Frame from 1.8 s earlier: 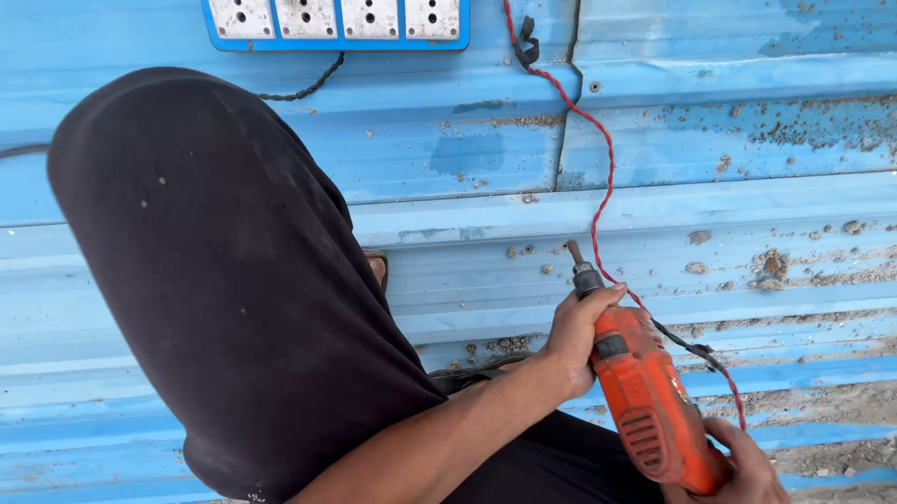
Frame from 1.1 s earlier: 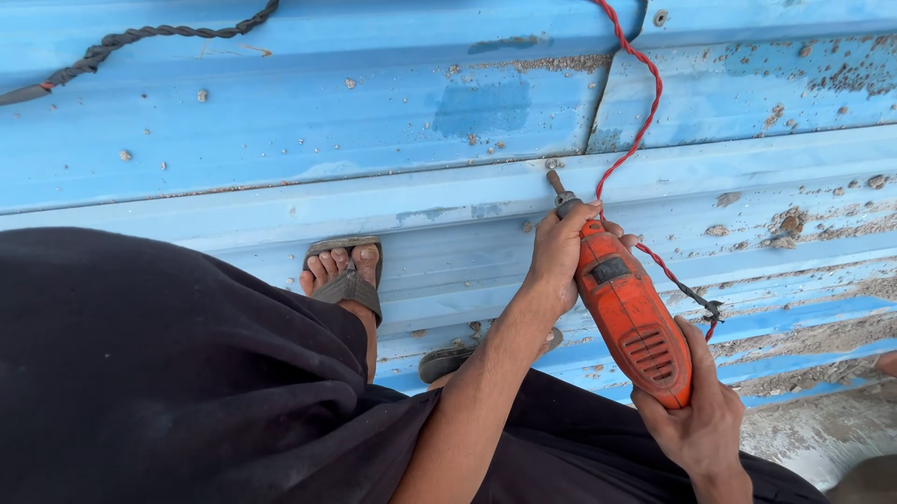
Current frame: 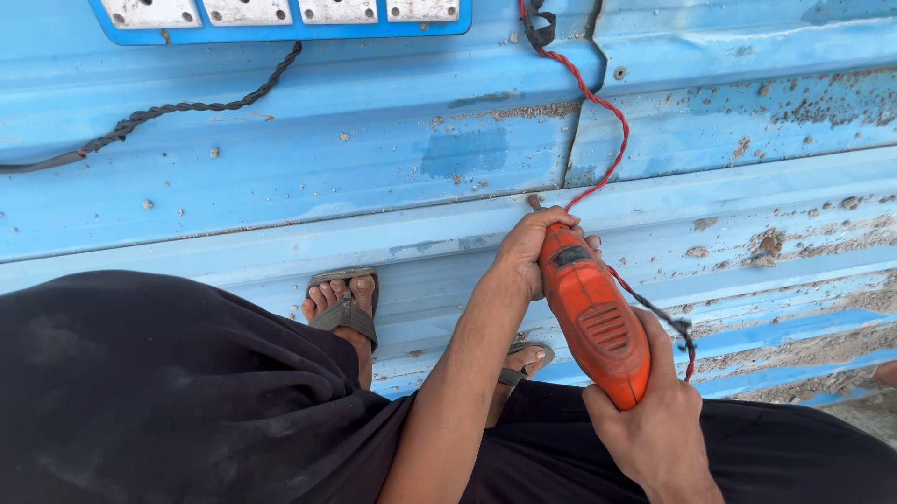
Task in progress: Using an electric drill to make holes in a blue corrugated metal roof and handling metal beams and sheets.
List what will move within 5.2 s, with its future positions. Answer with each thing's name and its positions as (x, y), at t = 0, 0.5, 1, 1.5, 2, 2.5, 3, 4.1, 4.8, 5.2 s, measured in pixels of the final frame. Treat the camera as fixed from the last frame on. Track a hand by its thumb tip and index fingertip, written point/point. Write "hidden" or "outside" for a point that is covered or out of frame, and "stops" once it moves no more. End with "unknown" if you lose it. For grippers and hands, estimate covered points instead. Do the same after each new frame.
orange electric drill: (591, 308) (610, 313) (625, 321) (624, 315) (591, 309) (580, 315) (592, 314) (605, 316) (591, 312) (597, 318)
left hand: (576, 213)/(580, 222) (588, 217)/(588, 223) (593, 222)/(588, 225) (589, 217)/(592, 220) (575, 218)/(584, 228) (579, 223)/(581, 228) (586, 222)/(589, 229) (597, 233)/(591, 240) (594, 225)/(587, 233) (598, 222)/(587, 234)
right hand: (593, 385)/(639, 303) (598, 380)/(635, 334) (597, 386)/(602, 335) (611, 378)/(623, 339) (576, 380)/(627, 339) (564, 385)/(630, 318) (565, 372)/(638, 322) (567, 353)/(583, 335) (552, 355)/(569, 330) (554, 360)/(579, 335)

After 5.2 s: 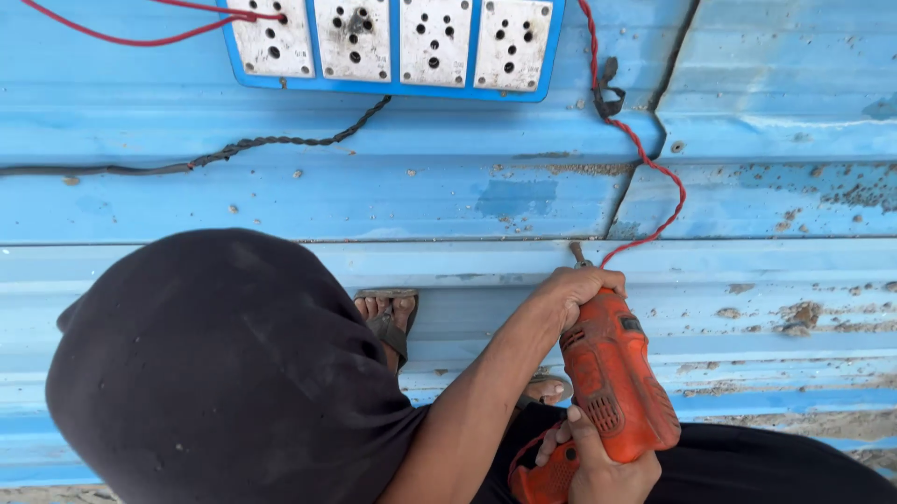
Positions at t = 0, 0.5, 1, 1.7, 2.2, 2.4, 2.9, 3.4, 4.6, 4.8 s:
orange electric drill: (614, 375) (602, 373) (607, 381) (607, 380) (628, 353) (643, 367) (642, 349) (628, 355) (646, 371) (631, 369)
left hand: (620, 281)/(608, 289) (607, 290)/(603, 292) (612, 293)/(603, 296) (610, 294)/(602, 292) (593, 262)/(595, 275) (560, 273)/(569, 247) (608, 229)/(606, 253) (592, 245)/(600, 254) (610, 282)/(625, 287) (604, 287)/(621, 291)
right hand: (571, 416)/(596, 393) (562, 414)/(582, 397) (566, 412)/(571, 396) (578, 418)/(577, 402) (608, 420)/(652, 390) (641, 437)/(688, 369) (639, 432)/(681, 369) (619, 429)/(665, 366) (623, 427)/(674, 400) (613, 424)/(668, 386)

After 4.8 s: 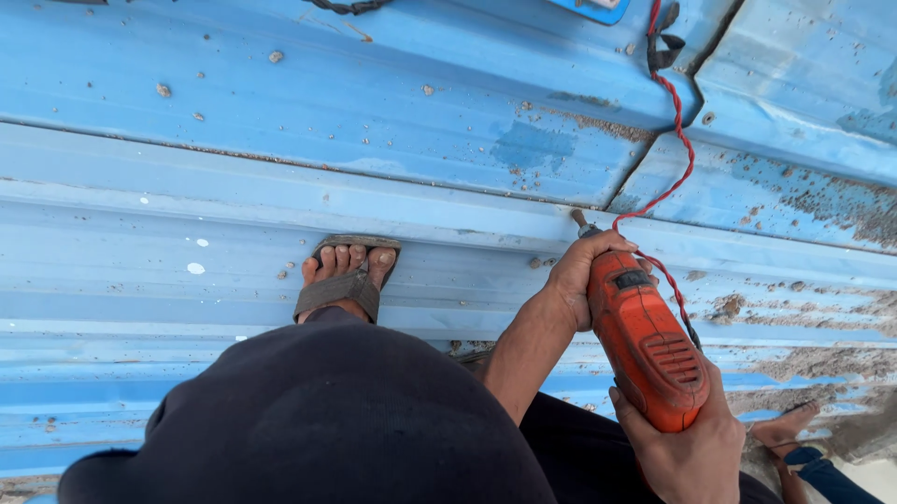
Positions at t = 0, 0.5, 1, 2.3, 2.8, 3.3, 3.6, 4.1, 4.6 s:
orange electric drill: (645, 336) (650, 340) (632, 323) (665, 343) (675, 348) (718, 356) (796, 402) (838, 444) (823, 438)
small metal roofing screw: hidden hidden hidden hidden (587, 205) (596, 209) (715, 182) (803, 142) outside
left hand: (632, 247)/(641, 256) (630, 246)/(639, 252) (607, 242)/(609, 249) (644, 258)/(654, 269) (653, 250)/(662, 262) (664, 254)/(673, 284) (644, 194)/(650, 221) outside outside
right hand: (622, 390)/(680, 356) (625, 394)/(689, 356) (682, 397)/(695, 298) (639, 394)/(703, 362) (646, 400)/(711, 365) (689, 416)/(712, 386) (769, 459)/(773, 415) outside/(841, 440) outside/(811, 452)

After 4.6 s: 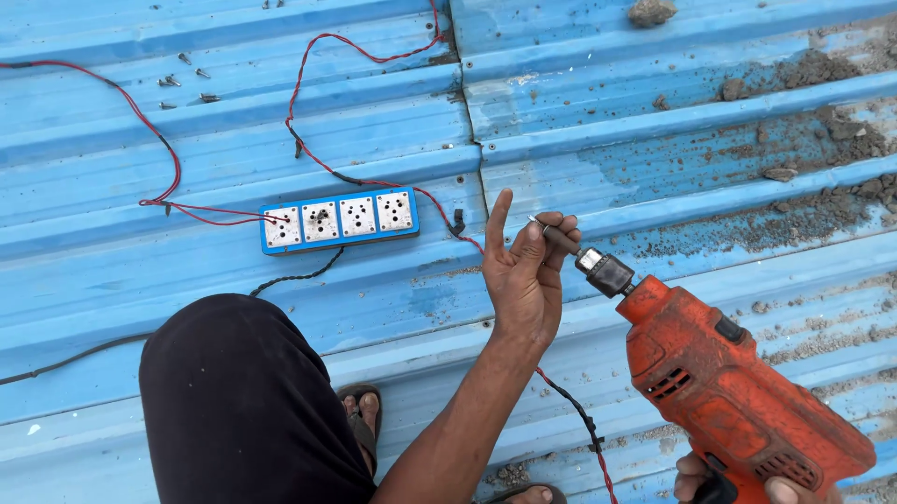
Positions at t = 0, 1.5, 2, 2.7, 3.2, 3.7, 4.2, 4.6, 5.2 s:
orange electric drill: (729, 389) hidden hidden outside outside outside outside outside outside
left hand: (536, 231)/(514, 193) (468, 270)/(466, 270) (527, 496)/(551, 481) outside (411, 470)/(410, 453) outside outside outside outside

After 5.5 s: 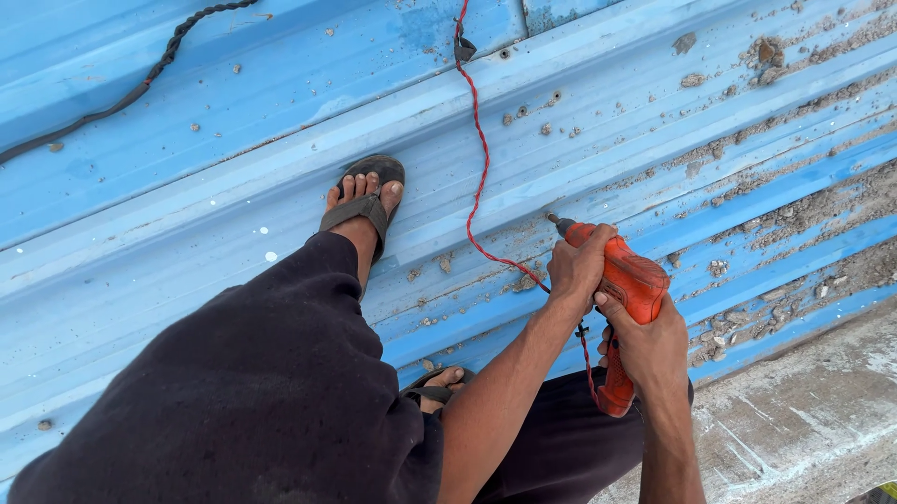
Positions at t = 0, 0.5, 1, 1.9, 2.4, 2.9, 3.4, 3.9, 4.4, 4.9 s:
orange electric drill: (628, 280) (627, 279) (626, 278) (665, 348) outside outside outside (657, 496) (659, 472) (669, 471)
left hand: (614, 233)/(609, 253) (615, 233)/(612, 250) (613, 228)/(586, 240) (552, 209)/(552, 228) (560, 216)/(553, 237) (575, 216)/(552, 226) (568, 216)/(543, 222) (556, 228)/(558, 217) (562, 219)/(541, 212) (553, 222)/(548, 214)
right hand: (600, 296)/(619, 298) (605, 319)/(658, 289) (604, 309)/(642, 280) (652, 382)/(672, 374) outside outside outside outside (646, 485)/(655, 491) (659, 480)/(664, 489)

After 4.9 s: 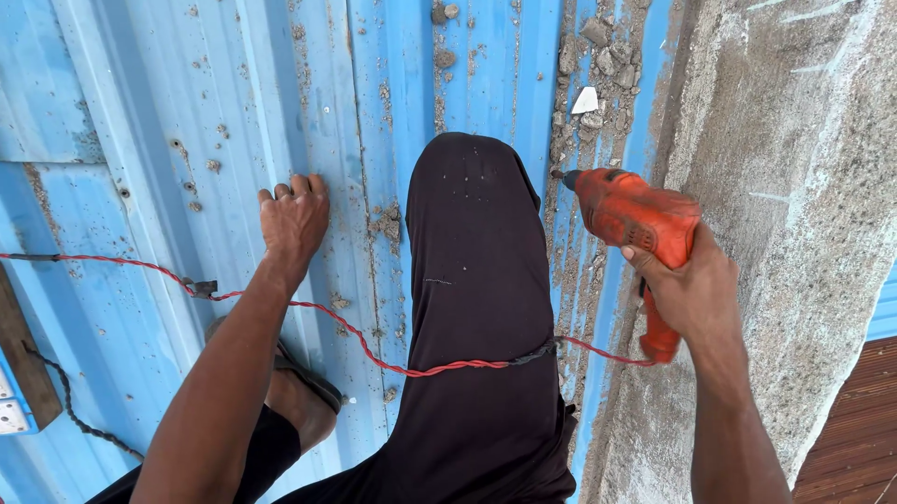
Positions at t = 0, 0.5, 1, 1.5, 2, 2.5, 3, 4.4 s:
orange electric drill: (638, 221) (632, 213) (618, 214) (684, 253) (713, 353) (665, 226) (593, 33) (376, 221)
left hand: (315, 194)/(305, 195) (312, 190)/(308, 192) (314, 187)/(308, 194) (448, 188)/(455, 153) (572, 195)/(572, 188) (377, 77)/(358, 100) (309, 184)/(364, 180) (339, 176)/(353, 171)
right hand: (627, 251)/(661, 237) (613, 240)/(645, 222) (605, 239)/(648, 227) (676, 288)/(701, 275) (707, 398)/(731, 380) unknown

